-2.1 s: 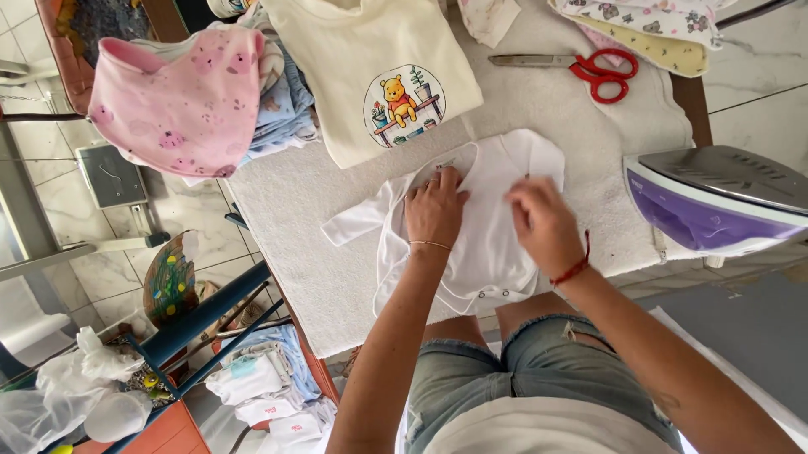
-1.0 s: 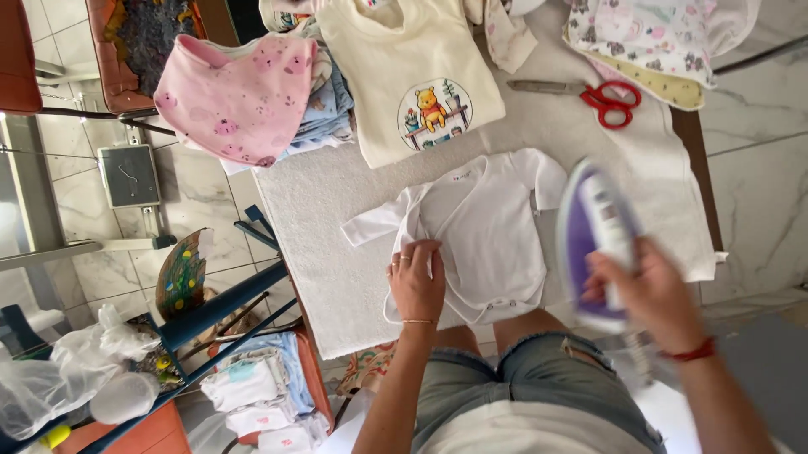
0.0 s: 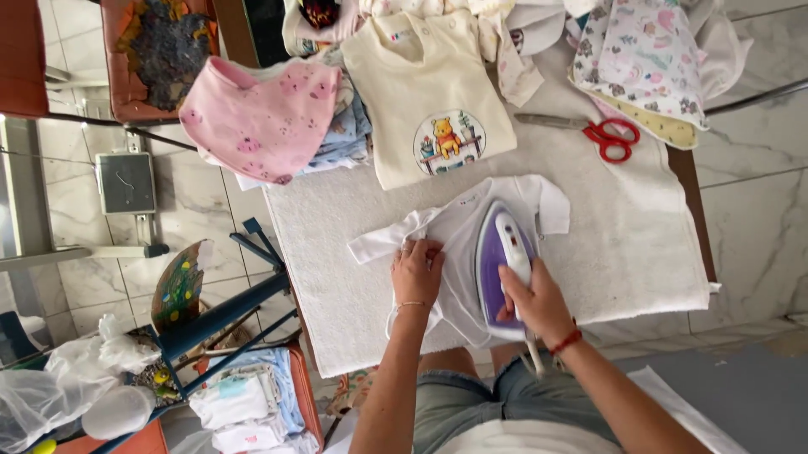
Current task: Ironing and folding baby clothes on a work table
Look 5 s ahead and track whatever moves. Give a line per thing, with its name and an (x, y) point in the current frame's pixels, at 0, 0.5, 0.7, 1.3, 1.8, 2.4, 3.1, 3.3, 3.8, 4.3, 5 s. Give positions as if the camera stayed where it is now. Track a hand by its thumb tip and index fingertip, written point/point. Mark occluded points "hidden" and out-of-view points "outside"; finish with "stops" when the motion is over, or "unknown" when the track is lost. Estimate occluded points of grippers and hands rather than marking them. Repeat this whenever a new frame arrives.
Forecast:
white baby bodysuit: (462, 259) (460, 255) (459, 259) (456, 249) (466, 266) (461, 269) (462, 259) (464, 258) (470, 259) (478, 262) (481, 254)
purple and white iron: (505, 269) (503, 254) (501, 274) (486, 257) (509, 279) (508, 269) (490, 284) (497, 296) (553, 302) (640, 286) (719, 245)
left hand: (439, 253)/(435, 247) (439, 256)/(435, 250) (438, 254)/(434, 249) (423, 292)/(424, 287) (433, 290)/(409, 283) (441, 295)/(436, 292) (427, 293)/(420, 297) (424, 289)/(417, 294) (427, 287)/(419, 292) (433, 286)/(430, 294) (538, 252)/(535, 243)
right hand: (497, 260)/(508, 271) (496, 257)/(506, 269) (498, 265)/(509, 275) (496, 248)/(501, 262) (506, 290)/(537, 288) (507, 282)/(536, 267) (490, 302)/(512, 280) (501, 331)/(515, 303) (563, 344)/(577, 318) (634, 315)/(658, 304) (589, 235)/(600, 219)

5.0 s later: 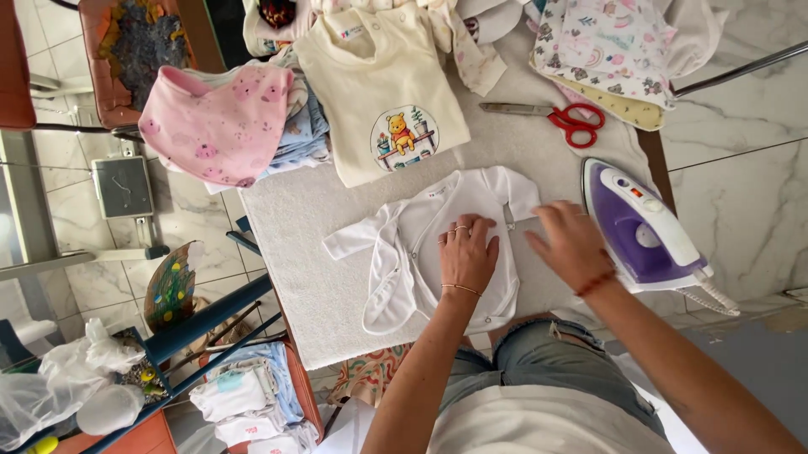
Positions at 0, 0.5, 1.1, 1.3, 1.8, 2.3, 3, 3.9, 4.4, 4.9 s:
white baby bodysuit: (442, 246) (443, 250) (443, 255) (443, 255) (443, 255) (443, 255) (449, 258) (440, 265) (349, 219) (388, 244)
purple and white iron: (641, 227) (641, 227) (622, 218) (615, 225) (517, 196) (563, 234) (583, 285) stops
left hand: (498, 242)/(494, 233) (506, 228)/(504, 185) (542, 214)/(561, 191) (474, 180)/(474, 174) (465, 187)/(447, 182) (464, 191)/(447, 184) (353, 321)/(344, 312) (330, 303)/(324, 303) (275, 368)/(260, 363) (442, 338)/(448, 333)
right hand: (544, 223)/(552, 208) (569, 170)/(572, 153) (618, 217)/(658, 192) (606, 217)/(626, 193) (506, 181)/(521, 154) (562, 211)/(586, 188) (563, 185)/(553, 177) (390, 241)/(393, 245) (322, 213)/(323, 186) (449, 254)/(432, 232)

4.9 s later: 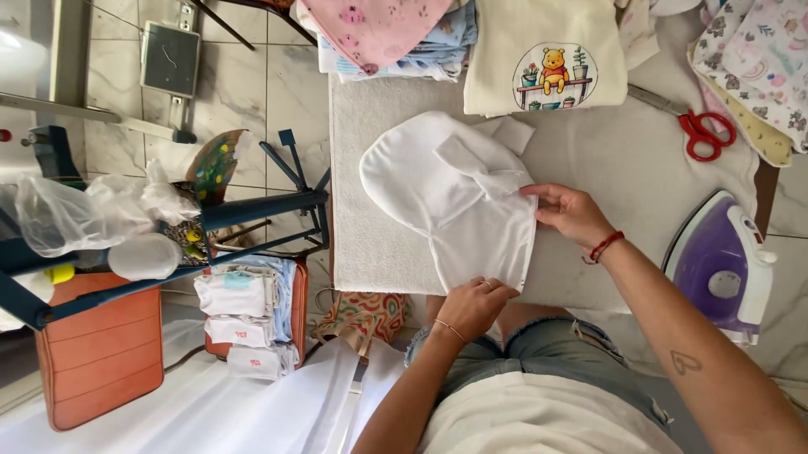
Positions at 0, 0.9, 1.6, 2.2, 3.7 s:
white baby bodysuit: (452, 195) (450, 214) (452, 216) (454, 204) (449, 206)
purple and white iron: (722, 267) (587, 277) (493, 293) (543, 280) (545, 268)
left hand: (504, 297)/(512, 294) (529, 193)/(529, 177) (529, 209)/(536, 206) (554, 201)/(552, 191) (523, 186)/(545, 162)
right hand: (536, 218)/(524, 191) (592, 291)/(628, 272) (469, 296)/(507, 295) (511, 271)/(544, 260) (507, 269)/(530, 252)

